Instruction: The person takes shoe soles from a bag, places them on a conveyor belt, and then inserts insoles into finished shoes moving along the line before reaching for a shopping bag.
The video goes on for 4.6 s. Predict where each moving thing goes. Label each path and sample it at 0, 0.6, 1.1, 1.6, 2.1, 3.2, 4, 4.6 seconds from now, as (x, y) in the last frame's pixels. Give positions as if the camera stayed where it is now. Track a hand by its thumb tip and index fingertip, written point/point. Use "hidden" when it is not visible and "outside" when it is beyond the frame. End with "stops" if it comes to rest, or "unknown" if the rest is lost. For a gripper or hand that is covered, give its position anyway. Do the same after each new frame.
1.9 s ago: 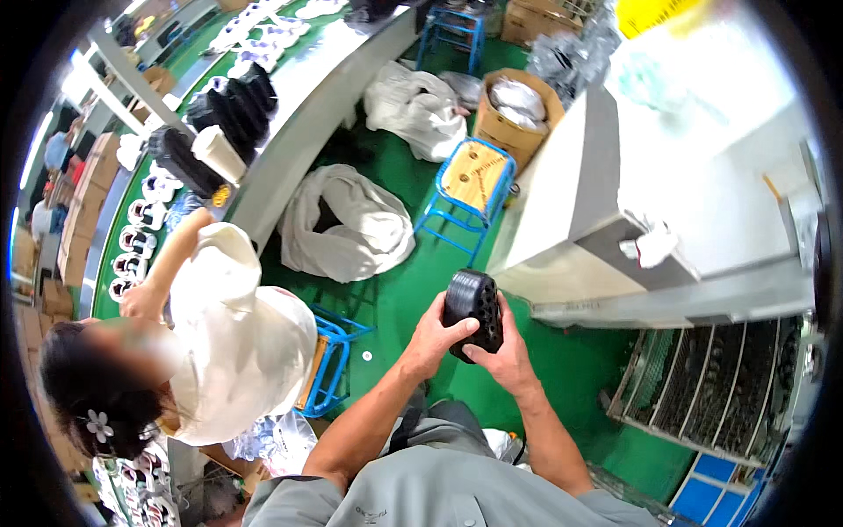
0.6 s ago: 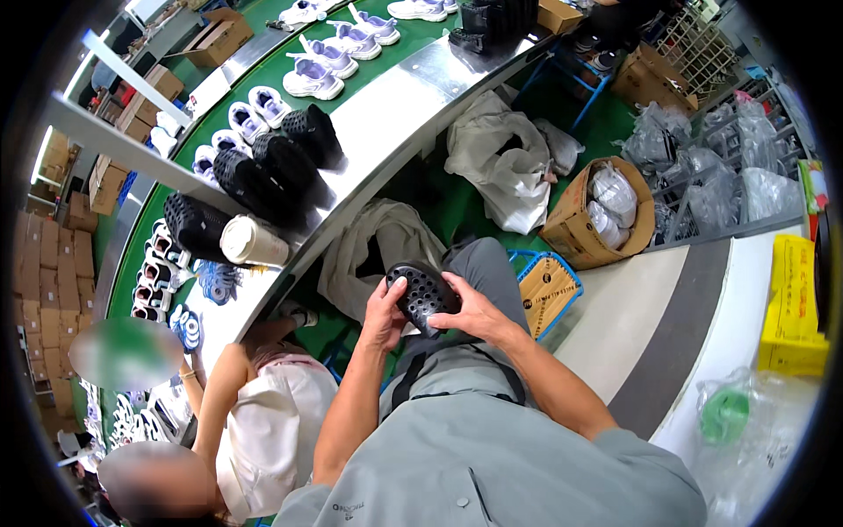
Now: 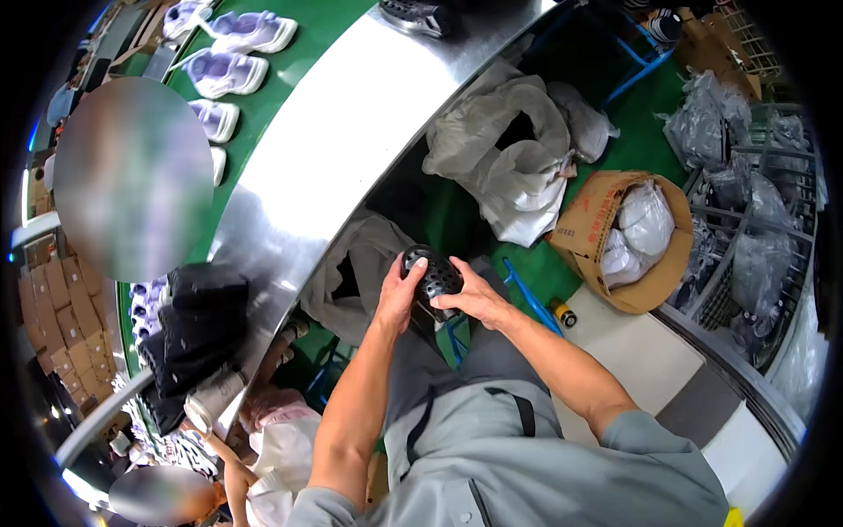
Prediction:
stack of black perforated shoe inserts: (432, 278) (442, 207) (418, 194) hidden hidden hidden hidden hidden
white and lavender sneaker (left foot): (171, 175) (171, 175) (171, 175) (171, 175) (171, 175) (171, 175) (147, 186) (211, 111)
white and lavender sneaker (right foot): (213, 120) (213, 120) (213, 120) (213, 120) (213, 120) (213, 120) (176, 146) (255, 67)
white and lavender sneaker (left foot): (227, 72) (227, 72) (227, 72) (227, 72) (227, 72) (228, 54) outside outside
white and lavender sneaker (right foot): (250, 32) (250, 32) (250, 32) (250, 32) (250, 32) (272, 22) outside outside
left hand: (419, 261)/(417, 254) (387, 211)/(382, 220) (410, 194)/(398, 188) (433, 237)/(431, 246) (460, 278)/(453, 264) (308, 43)/(295, 48) (220, 164)/(194, 160) (295, 108)/(280, 115)
right hand: (432, 304)/(450, 259) (442, 222)/(451, 202) (433, 193)/(444, 187) (466, 245)/(474, 241) (518, 282)/(521, 274) (520, 208)/(519, 208) (519, 147)/(517, 149) (475, 121)/(478, 124)

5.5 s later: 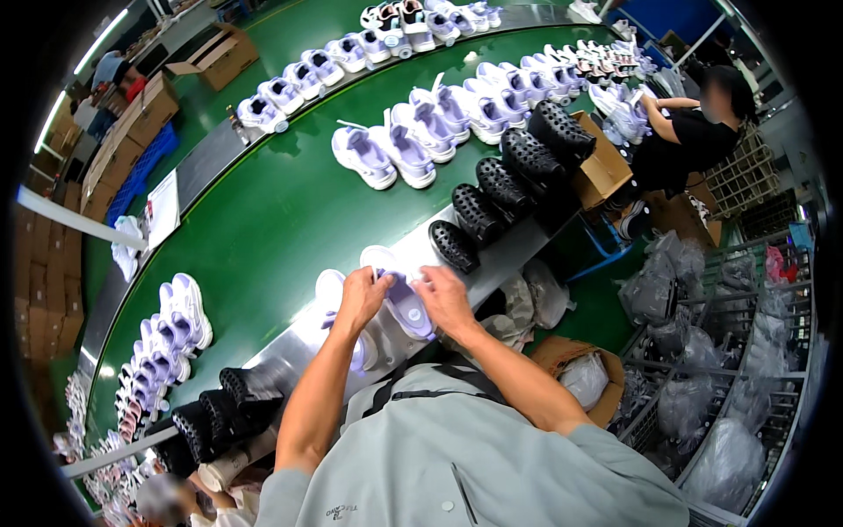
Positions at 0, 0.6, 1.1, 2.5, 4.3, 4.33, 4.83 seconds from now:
white and lavender sneaker (right foot): (398, 292) (406, 289) (407, 287) (411, 285) (418, 278) (417, 278) (411, 267)
black perforated shoe insert: (502, 184) (502, 184) (502, 184) (502, 184) (508, 173) (506, 179) (430, 280)
left hand: (390, 278)/(383, 285) (395, 271)/(390, 280) (398, 271)/(391, 278) (398, 267)/(392, 278) (403, 257)/(405, 274) (403, 257)/(405, 275) (411, 253)/(403, 269)
right hand: (420, 282)/(425, 271) (476, 233)/(501, 215) (487, 226)/(511, 205) (481, 230)/(505, 220) (520, 206)/(541, 197) (517, 213)/(538, 203) (446, 298)/(468, 296)

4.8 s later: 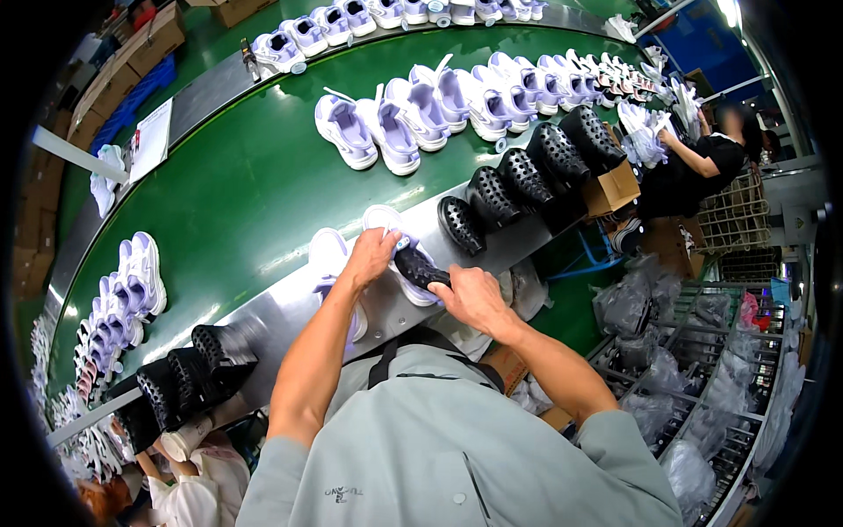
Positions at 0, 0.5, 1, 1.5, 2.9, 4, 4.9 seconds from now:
white and lavender sneaker (left foot): (332, 267) (332, 267) (332, 267) (349, 277) (354, 263) (347, 254) (354, 259)
white and lavender sneaker (right foot): (398, 248) (413, 242) (419, 243) (399, 259) (414, 256) stops
black perforated shoe insert: (420, 269) (428, 260) (425, 250) (408, 263) (422, 255) stops
black perforated shoe insert: hidden hidden hidden hidden (372, 334) (363, 279) hidden
left hand: (400, 234)/(388, 249) (422, 233)/(410, 241) (418, 261)/(393, 238) (359, 308)/(333, 292) (343, 296)/(345, 291) (363, 264)/(355, 259) (345, 287)/(336, 269)
right hand: (433, 289)/(455, 289) (430, 279)/(441, 258) (431, 259)/(444, 248) (418, 267)/(425, 249) (380, 349)/(405, 317) (368, 282)/(372, 275) (352, 278)/(344, 271)

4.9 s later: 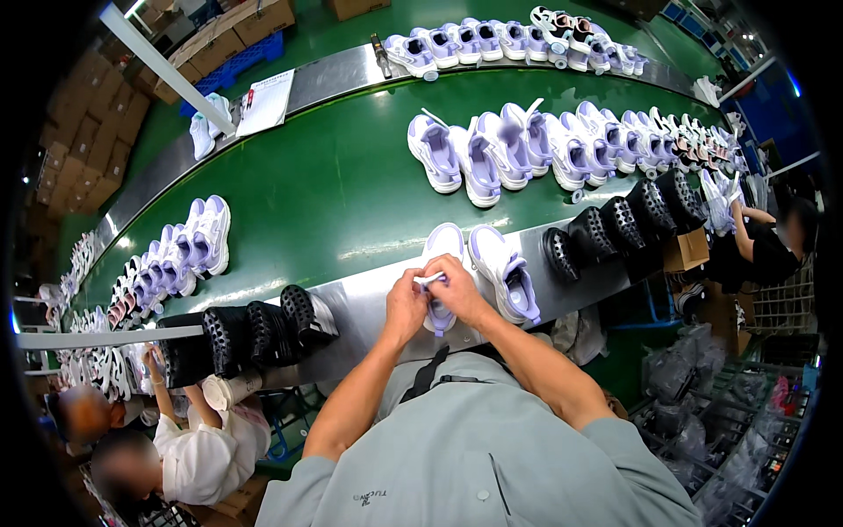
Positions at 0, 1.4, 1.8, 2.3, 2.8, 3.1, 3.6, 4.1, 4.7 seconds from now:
white and lavender sneaker (left foot): (443, 267) (440, 294) (445, 303) (445, 317) (435, 329) (436, 321) (404, 287) stops
white and lavender sneaker (right foot): (503, 273) (503, 273) (503, 273) (503, 273) (503, 273) (503, 273) (525, 275) (534, 258) (535, 258)
left hand: (425, 292)/(421, 273) (434, 332)/(437, 322) (420, 333)/(420, 313) (411, 323)/(426, 294) (418, 328)/(432, 292) (406, 328)/(414, 298) (479, 296)/(472, 275) (504, 294)/(506, 276) (504, 306)/(507, 296)
right hand: (437, 284)/(431, 276) (467, 294)/(465, 287) (465, 317)/(461, 315) (458, 327)/(460, 325) (444, 327)/(455, 327) (455, 319)/(469, 318) (518, 290)/(530, 275) (512, 293)/(521, 275) (493, 304)/(502, 302)

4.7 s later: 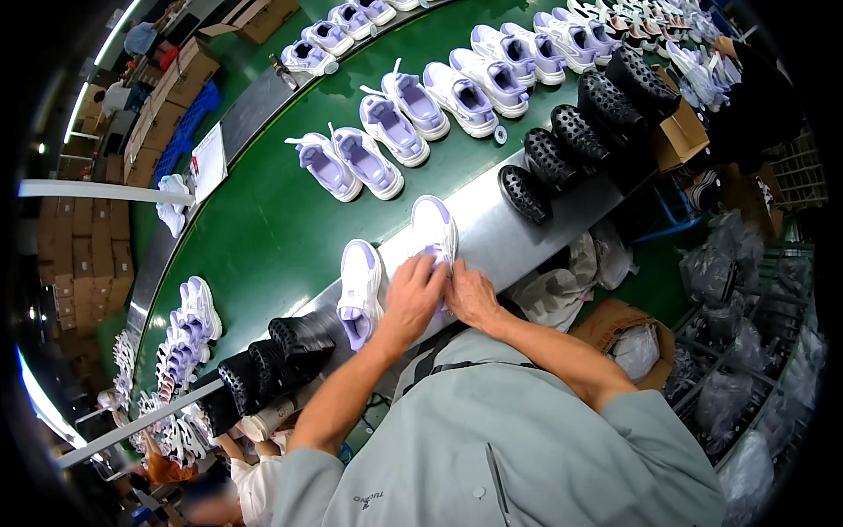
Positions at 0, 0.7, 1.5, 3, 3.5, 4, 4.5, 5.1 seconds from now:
white and lavender sneaker (left foot): (361, 291) (361, 291) (361, 291) (260, 258) (262, 268) stops
white and lavender sneaker (right foot): (433, 240) (430, 260) (430, 252) (278, 233) (282, 242) stops
white and lavender sneaker (left foot): (329, 166) (329, 166) (329, 166) (329, 166) (328, 189) (385, 246) (398, 255) (398, 255)
white and lavender sneaker (right foot): (367, 162) (367, 162) (367, 162) (367, 162) (370, 177) (434, 228) (448, 239) (451, 218)
black perforated shoe insert: (523, 194) (523, 194) (523, 194) (523, 194) (523, 194) (535, 185) (490, 248) (475, 226)
left hand: (442, 288)/(442, 277) (428, 279)/(420, 288) (416, 273)/(422, 285) (314, 249)/(299, 224) (385, 207)/(373, 203) (461, 280)/(442, 242) (432, 194)/(418, 186) (468, 221)/(469, 210)
right hand: (445, 282)/(457, 276) (423, 232)/(431, 244) (435, 272)/(445, 280) (522, 245)/(520, 242) (553, 234)/(559, 227) (549, 219)/(561, 200) (517, 244)/(514, 270) (481, 243)/(488, 227)

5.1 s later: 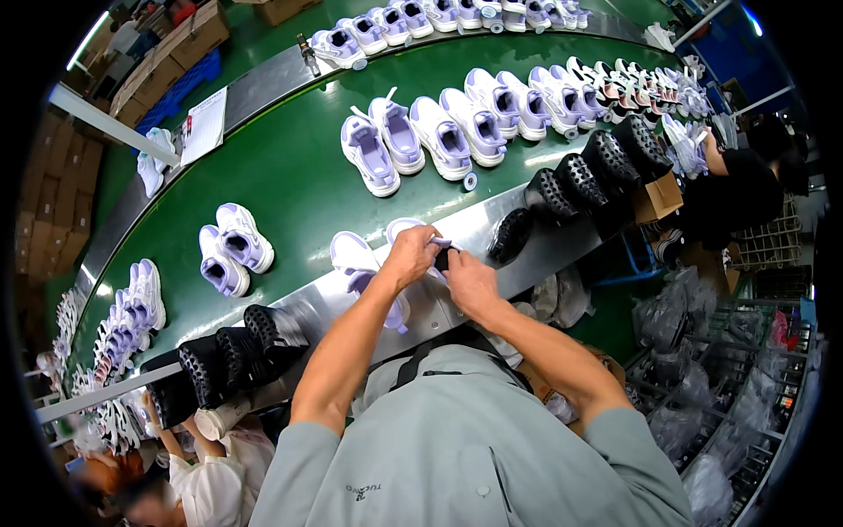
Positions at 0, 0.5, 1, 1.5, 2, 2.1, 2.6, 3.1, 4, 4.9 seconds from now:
white and lavender sneaker (left foot): (364, 273) (364, 273) (365, 281) (350, 275) (350, 275) (350, 275) (392, 254) (390, 257) (398, 273) (399, 271)
white and lavender sneaker (right foot): (421, 248) (435, 251) (428, 262) (425, 268) (430, 258) stops
black perforated shoe insert: hidden hidden hidden (240, 356) (354, 291) (383, 319) (426, 305) (412, 273) (400, 286) hidden
left hand: (438, 254)/(440, 243) (435, 271)/(414, 233) (393, 301)/(370, 285) (249, 369)/(232, 379) (366, 336)/(333, 323) (362, 310)/(343, 291) (392, 267)/(375, 259) (402, 258)/(397, 256) (388, 299)/(379, 276) (396, 294)/(387, 275)
right hand: (446, 277)/(455, 263) (455, 268)/(465, 256) (451, 272)/(459, 260) (441, 299)/(455, 292) (370, 308)/(365, 307) (387, 326)/(382, 325) (441, 327)/(461, 310) (424, 286)/(425, 271) (415, 283)/(404, 258) (409, 274)/(398, 273)

